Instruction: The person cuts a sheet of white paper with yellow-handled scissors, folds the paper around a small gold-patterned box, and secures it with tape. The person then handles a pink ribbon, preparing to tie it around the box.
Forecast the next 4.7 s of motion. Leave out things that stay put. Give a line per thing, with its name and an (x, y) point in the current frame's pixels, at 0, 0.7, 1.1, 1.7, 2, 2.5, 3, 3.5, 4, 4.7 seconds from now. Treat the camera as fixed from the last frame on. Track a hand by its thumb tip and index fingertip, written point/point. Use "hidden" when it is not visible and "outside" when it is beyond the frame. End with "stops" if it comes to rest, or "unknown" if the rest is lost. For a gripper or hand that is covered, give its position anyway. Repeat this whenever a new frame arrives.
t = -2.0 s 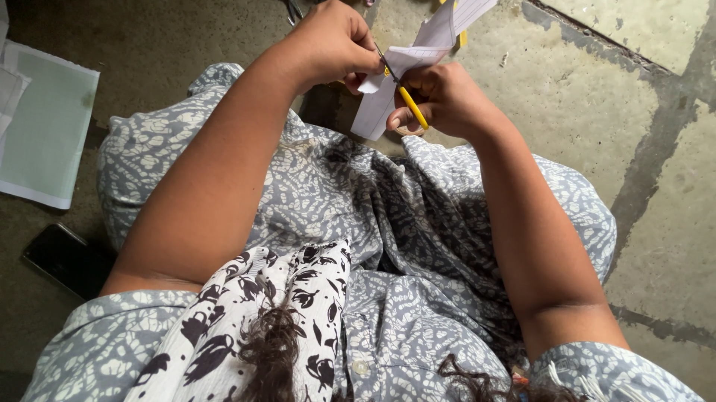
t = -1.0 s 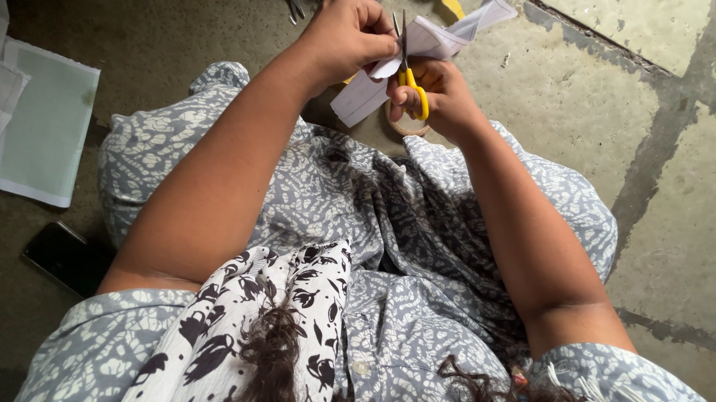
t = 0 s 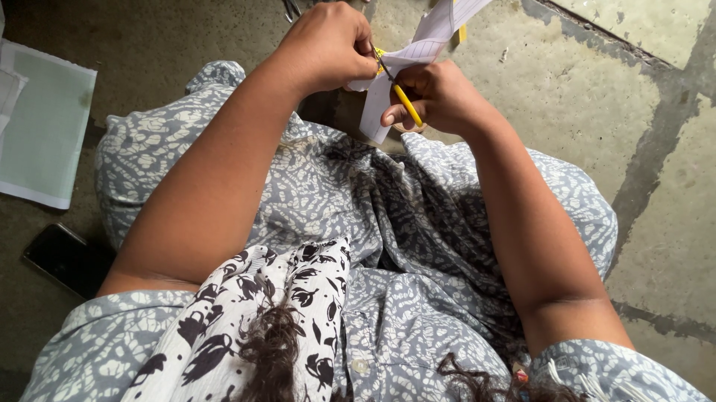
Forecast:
yellow-handled scissors: (399, 92) (432, 46) (421, 52) (389, 71) (376, 73) (386, 60) (506, 48) outside (537, 27) (516, 29)
white lined paper sheet: (423, 50) (409, 49) (453, 20) (474, 30) (474, 30) (474, 30) (469, 37) outside outside outside
small gold-patterned box: (378, 61) (378, 61) (378, 61) (355, 58) (345, 54) (355, 54) (339, 61) (339, 61) (370, 50) (362, 64)
small white paper cutout: (360, 85) (367, 58) (357, 53) (324, 47) (329, 50) (332, 51) hidden hidden hidden hidden
left hand: (367, 67)/(363, 56) (378, 44)/(372, 34) (353, 39)/(368, 27) (304, 39)/(305, 36) (315, 48)/(326, 49) (319, 41)/(318, 39) (321, 26)/(325, 20) outside (399, 97)/(397, 65) (397, 34)/outside
right hand: (380, 120)/(391, 104) (404, 59)/(411, 42) (392, 69)/(411, 36) (369, 93)/(385, 35) (367, 98)/(375, 36) (371, 91)/(385, 25) (493, 57)/(520, 43) (484, 7)/outside (502, 23)/(536, 8) (486, 17)/(518, 7)

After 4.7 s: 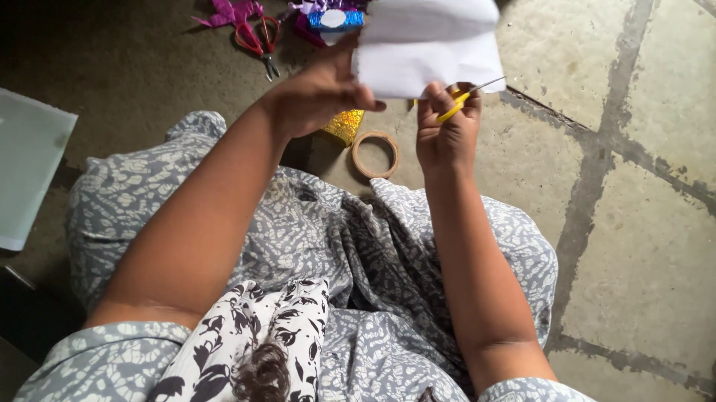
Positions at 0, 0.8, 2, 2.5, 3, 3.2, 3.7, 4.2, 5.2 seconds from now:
yellow-handled scissors: (461, 100) (387, 108) (391, 109) (388, 120) (398, 117) (395, 111) (395, 111) (388, 134) (388, 133)
white lined paper sheet: (428, 47) (381, 28) (407, 49) (408, 51) (409, 52) (404, 52) (400, 51) (373, 65) (368, 67)
left hand: (370, 99)/(390, 51) (357, 32)/(355, 37) (380, 54)/(378, 53) (377, 65)/(372, 60) (376, 63)/(375, 71) (377, 62)/(381, 74) (379, 64)/(378, 74) (365, 85)/(361, 83) (366, 92)/(360, 93)
right hand: (438, 89)/(462, 84) (369, 108)/(358, 101) (373, 124)/(371, 119) (370, 141)/(369, 132) (383, 136)/(379, 128) (385, 125)/(375, 124) (383, 127)/(376, 125) (373, 162)/(378, 156) (377, 158)/(377, 149)

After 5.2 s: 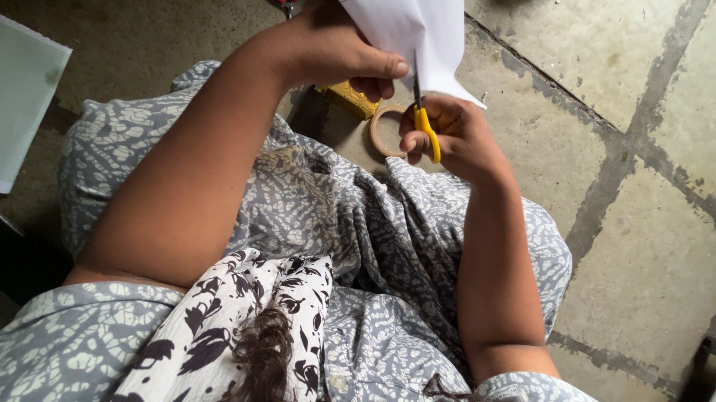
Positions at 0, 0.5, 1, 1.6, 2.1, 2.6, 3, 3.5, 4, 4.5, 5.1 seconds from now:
yellow-handled scissors: (421, 114) (416, 123) (421, 98) (412, 117) (425, 111) (428, 165) (501, 134) (431, 111) (444, 96) (439, 103) (437, 105)
white lined paper sheet: (420, 36) (411, 49) (462, 39) (420, 46) (431, 37) outside (473, 83) (485, 11) outside (519, 14) (511, 37)
left hand: (404, 65)/(395, 66) (397, 73)/(391, 67) (419, 52)/(414, 62) (397, 72)/(393, 58) (424, 51)/(419, 46) (446, 16)/(446, 4) (439, 63)/(443, 45) (431, 31)/(424, 21) (421, 25)/(409, 40) (429, 54)/(421, 62) (425, 61)/(417, 67)
right hand: (406, 140)/(405, 130) (400, 152)/(404, 146) (411, 113)/(398, 106) (392, 143)/(398, 140) (410, 128)/(407, 125) (413, 179)/(390, 171) (500, 158)/(460, 137) (430, 125)/(406, 124) (443, 125)/(422, 110) (442, 133)/(417, 112) (436, 133)/(421, 115)

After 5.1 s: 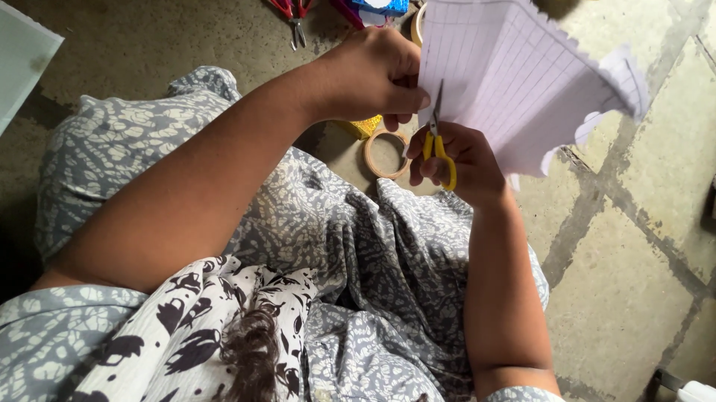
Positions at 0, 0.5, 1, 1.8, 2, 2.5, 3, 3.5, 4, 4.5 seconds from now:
yellow-handled scissors: (434, 140) (430, 134) (427, 146) (423, 133) (417, 145) (427, 134) (424, 140) (428, 130) (420, 153) (428, 141)
white lined paper sheet: (509, 84) (509, 75) (487, 64) (488, 64) (476, 88) (486, 70) (478, 83) (491, 78) (463, 100) (475, 94)
left hand: (425, 98)/(417, 102) (424, 91)/(414, 94) (406, 105)/(396, 108) (420, 81)/(412, 82) (403, 97)/(394, 93) (419, 89)/(407, 96) (416, 93)/(405, 94) (431, 91)/(419, 103) (406, 118)/(397, 122) (420, 93)/(408, 97)
right hand: (431, 167)/(417, 146) (422, 152)/(409, 140) (416, 165)/(411, 155) (415, 147)/(405, 142) (402, 162)/(400, 156) (415, 147)/(409, 144) (411, 160)/(405, 151) (418, 141)/(403, 142) (404, 178)/(410, 174) (414, 160)/(409, 156)

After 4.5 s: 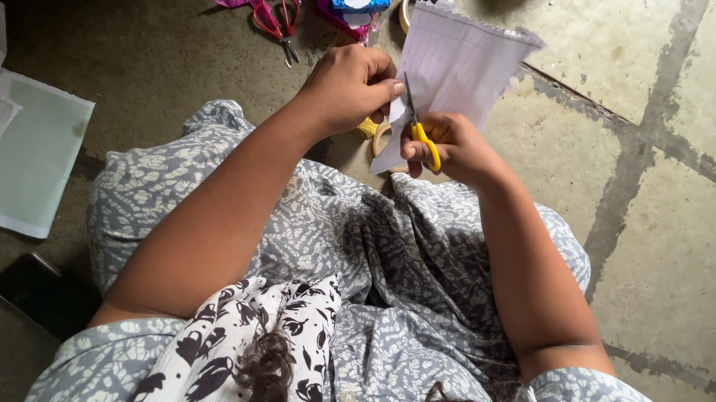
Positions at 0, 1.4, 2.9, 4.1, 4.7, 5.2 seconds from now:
white lined paper sheet: (456, 73) (460, 96) (452, 101) (441, 92) (434, 109) (438, 112)
small white paper cutout: hidden hidden (387, 119) (393, 106) (378, 107) (382, 103)
left hand: (400, 84)/(390, 90) (380, 101)/(376, 100) (389, 101)/(381, 108) (401, 79)/(395, 85) (384, 91)/(379, 90) (393, 84)/(384, 85)
right hand: (403, 152)/(403, 147) (396, 165)/(406, 163) (404, 161)/(410, 158) (395, 132)/(388, 127) (397, 157)/(401, 148) (398, 152)/(400, 143)

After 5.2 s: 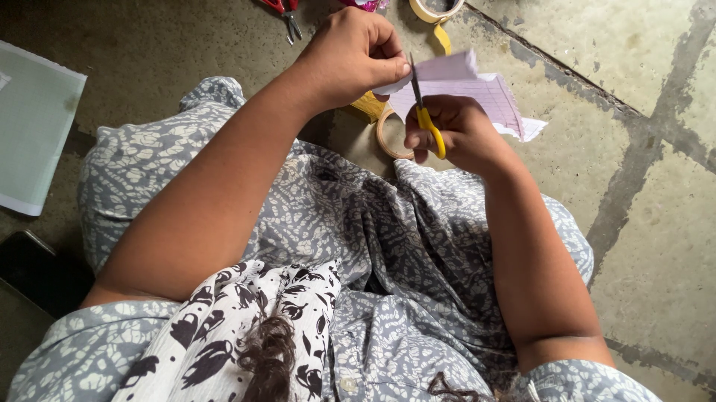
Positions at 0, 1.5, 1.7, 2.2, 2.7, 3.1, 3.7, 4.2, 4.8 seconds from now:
yellow-handled scissors: (423, 114) (420, 105) (419, 109) (450, 95) (425, 71) (402, 47) (376, 139) (416, 119) (416, 119)
white lined paper sheet: (464, 92) (464, 90) (442, 95) (361, 133) stops
small white paper cutout: (392, 86) (405, 97) (390, 92) (382, 89) hidden hidden hidden (373, 50) (394, 59)
left hand: (404, 65)/(395, 66) (413, 73)/(405, 75) (402, 72)/(394, 71) (398, 79)/(400, 68) (435, 117)/(426, 101) (411, 73)/(406, 63) (350, 31)/(355, 26) (361, 53)/(374, 19) (389, 63)/(397, 42)
right hand: (407, 138)/(408, 129) (410, 116)/(398, 114) (408, 132)/(406, 123) (430, 88)/(448, 58) (422, 87)/(431, 63) (456, 81)/(448, 49) (404, 145)/(395, 123) (451, 83)/(442, 83) (399, 70)/(401, 68)

